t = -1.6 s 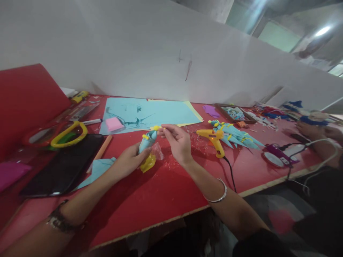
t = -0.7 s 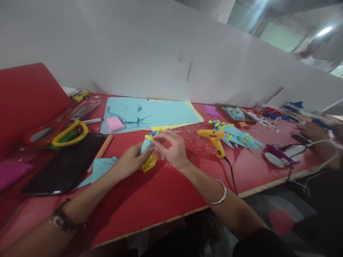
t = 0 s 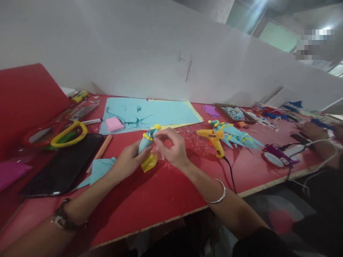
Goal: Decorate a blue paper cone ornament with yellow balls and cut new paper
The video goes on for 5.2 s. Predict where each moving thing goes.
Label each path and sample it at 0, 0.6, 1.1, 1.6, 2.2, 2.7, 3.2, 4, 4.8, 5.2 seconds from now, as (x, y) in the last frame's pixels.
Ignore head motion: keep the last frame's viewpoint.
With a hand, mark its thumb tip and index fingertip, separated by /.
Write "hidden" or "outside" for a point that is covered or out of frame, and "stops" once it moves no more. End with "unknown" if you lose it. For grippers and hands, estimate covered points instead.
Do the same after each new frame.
blue paper cone ornament with yellow balls: (146, 141) (140, 137) (139, 136) (139, 135) (137, 135) (139, 135) stops
clear plastic bag of yellow clay: (150, 161) (146, 163) (145, 164) (144, 165) (138, 167) (139, 167) (146, 163) stops
left hand: (152, 147)/(149, 152) (148, 141)/(140, 153) (147, 140)/(139, 153) (145, 139)/(138, 153) (144, 140)/(137, 154) (144, 141)/(137, 153) (145, 142)/(139, 154) stops
right hand: (156, 138)/(155, 137) (158, 147)/(157, 144) (157, 152)/(155, 151) (154, 159)/(150, 163) (145, 169)/(145, 167) (145, 166)/(145, 165) (159, 135)/(159, 136) (155, 139)/(156, 139) (162, 131)/(157, 135) (159, 137)/(156, 134)

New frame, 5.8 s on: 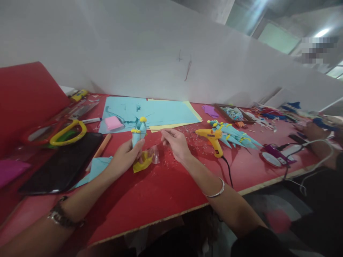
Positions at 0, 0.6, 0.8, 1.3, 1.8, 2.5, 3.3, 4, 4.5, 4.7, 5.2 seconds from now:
blue paper cone ornament with yellow balls: (139, 134) (139, 134) (140, 135) (144, 137) (147, 140) (147, 139) (136, 133) (139, 134) (140, 136) stops
small yellow clay ball: hidden (160, 130) (159, 131) (156, 133) (149, 136) (151, 137) hidden hidden hidden hidden hidden
left hand: (145, 140)/(138, 154) (145, 139)/(139, 156) (146, 138)/(141, 155) (148, 141)/(143, 158) (154, 144)/(147, 160) (153, 145)/(147, 156) (141, 138)/(136, 152) (144, 141)/(139, 155) (144, 142)/(140, 154) stops
right hand: (162, 131)/(161, 133) (163, 131)/(159, 129) (160, 132)/(158, 133) (158, 134)/(157, 133) (152, 138)/(150, 137) (156, 136)/(155, 134) (157, 154)/(156, 147) (153, 150)/(151, 152) (150, 160)/(150, 160) (152, 158)/(152, 160) (161, 137)/(160, 136)

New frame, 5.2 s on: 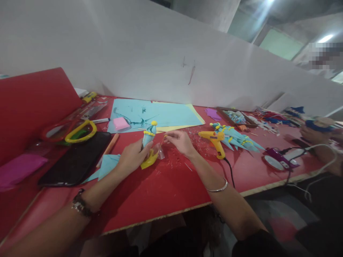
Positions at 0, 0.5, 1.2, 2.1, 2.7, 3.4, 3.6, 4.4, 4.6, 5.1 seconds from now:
small yellow clay ball: (166, 134) (164, 135) hidden hidden hidden hidden hidden hidden (162, 135) (157, 137)
left hand: (152, 143)/(146, 154) (152, 142)/(146, 154) (152, 143)/(147, 153) (153, 143)/(147, 154) (153, 143)/(146, 154) (153, 143)/(146, 154) (154, 142)/(147, 152) (155, 144)/(150, 151) (157, 148)/(151, 154) (159, 155)/(157, 158)
right hand: (166, 137)/(165, 136) (164, 136)/(165, 135) (164, 136)/(164, 132) (165, 142)/(162, 143) (170, 142)/(165, 142) (167, 138)/(166, 138) (167, 135)/(162, 137) (166, 135)/(161, 132) (163, 137)/(161, 136) (161, 141)/(155, 142)

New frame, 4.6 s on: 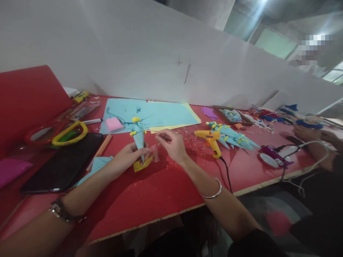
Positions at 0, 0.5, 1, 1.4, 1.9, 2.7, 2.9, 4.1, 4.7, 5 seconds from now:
small yellow clay ball: (156, 136) (151, 138) (151, 138) (148, 133) (150, 138) stops
left hand: (151, 149)/(145, 155) (152, 157)/(151, 159) (154, 154)/(151, 157) (151, 152)/(148, 155) (155, 153)/(150, 157) (154, 153)/(149, 158) (153, 154)/(149, 157) (147, 156)/(147, 158) (149, 156)/(149, 158) (150, 157)/(148, 157)
right hand: (157, 137)/(155, 137) (154, 142)/(148, 143) (155, 142)/(149, 143) (156, 136)/(152, 137) (153, 139)/(148, 141) (154, 141)/(149, 142) (154, 141)/(148, 143) (154, 139)/(149, 138) (157, 135)/(153, 137) (158, 135)/(153, 132)

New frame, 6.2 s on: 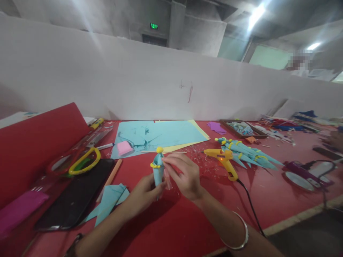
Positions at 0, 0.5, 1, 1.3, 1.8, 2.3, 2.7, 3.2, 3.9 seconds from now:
left hand: (166, 182)/(162, 190) (165, 181)/(164, 189) (165, 181)/(163, 189) (165, 182)/(162, 190) (167, 181)/(161, 191) (164, 189)/(159, 199) (163, 191)/(161, 195) (163, 194)/(163, 197) (169, 190)/(161, 205)
right hand: (167, 164)/(161, 160) (161, 167)/(159, 166) (163, 167)/(159, 165) (163, 169)/(160, 165) (164, 167)/(165, 163) (165, 181)/(151, 163) (168, 176)/(155, 165) (164, 176)/(157, 170) (167, 178)/(154, 168)

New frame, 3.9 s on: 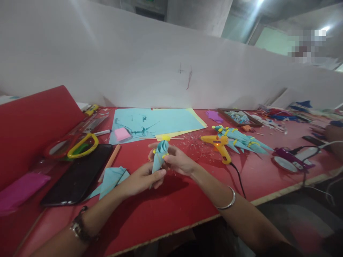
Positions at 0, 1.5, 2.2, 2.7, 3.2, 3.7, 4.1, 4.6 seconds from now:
blue paper cone ornament with yellow balls: (159, 156) (148, 145) stops
left hand: (166, 171)/(159, 184) (157, 152)/(153, 169) stops
right hand: (164, 159)/(151, 151) (168, 158)/(166, 154) (168, 156)/(165, 159) (164, 157)/(164, 155) (163, 157)/(163, 161) (164, 166)/(161, 166) (161, 167)/(160, 167) (164, 153)/(164, 156)

